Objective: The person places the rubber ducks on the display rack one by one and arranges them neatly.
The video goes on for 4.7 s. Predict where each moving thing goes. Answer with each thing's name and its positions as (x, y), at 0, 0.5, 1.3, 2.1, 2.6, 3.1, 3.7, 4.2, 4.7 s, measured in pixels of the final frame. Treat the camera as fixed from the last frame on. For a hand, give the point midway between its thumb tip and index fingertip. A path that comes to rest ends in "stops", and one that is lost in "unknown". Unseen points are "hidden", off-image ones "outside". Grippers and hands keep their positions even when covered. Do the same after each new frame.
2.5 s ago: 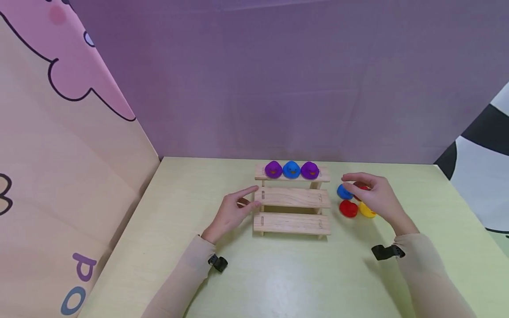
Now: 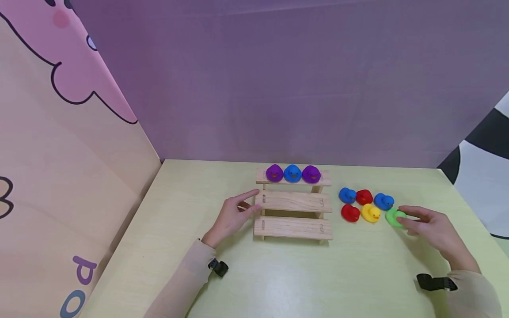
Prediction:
green rubber duck: (395, 217) (399, 216) (396, 208) (384, 204) (371, 206) (366, 206) (357, 208) (349, 208) (342, 207)
right hand: (402, 211) (405, 208) (404, 200) (393, 197) (381, 200) (376, 200) (365, 202) (356, 202) (350, 201)

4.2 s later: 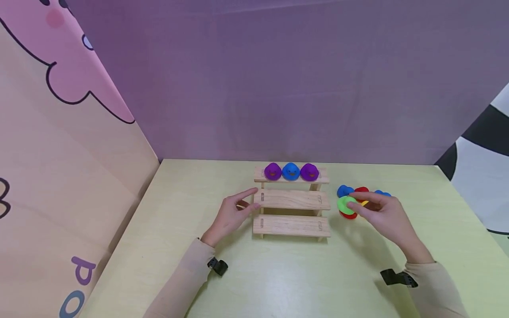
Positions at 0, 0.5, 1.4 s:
green rubber duck: (348, 205) (340, 205) (322, 201)
right hand: (354, 199) (348, 198) (330, 196)

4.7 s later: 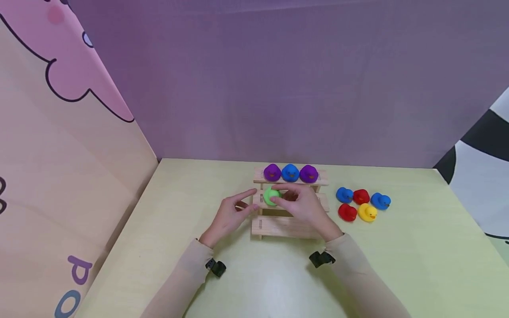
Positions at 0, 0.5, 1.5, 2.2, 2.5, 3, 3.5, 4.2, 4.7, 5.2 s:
right hand: (280, 193) (280, 193) (301, 193) (328, 191) (337, 190) (354, 190) (363, 194) (369, 199) (372, 205) (374, 206)

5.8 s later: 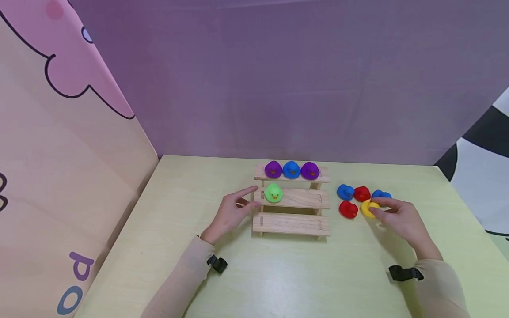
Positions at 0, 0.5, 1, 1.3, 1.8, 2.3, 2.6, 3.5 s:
yellow rubber duck: (370, 208) (371, 204) (365, 202) (359, 199) (346, 195) (327, 193) (319, 194) (296, 193)
right hand: (376, 202) (377, 197) (371, 193) (366, 191) (350, 190) (332, 189) (324, 190) (303, 190)

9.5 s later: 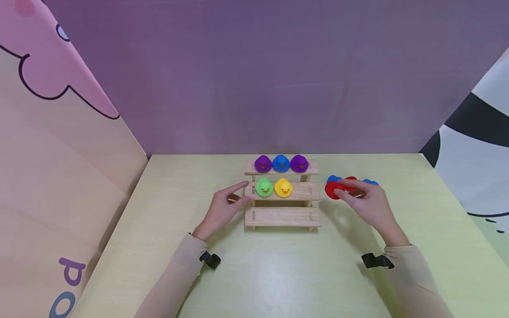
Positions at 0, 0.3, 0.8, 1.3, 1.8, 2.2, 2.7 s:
red rubber duck: (334, 190) (331, 190) (322, 189) (310, 188) (304, 188) stops
right hand: (344, 185) (340, 185) (332, 185) (320, 184) (312, 184) stops

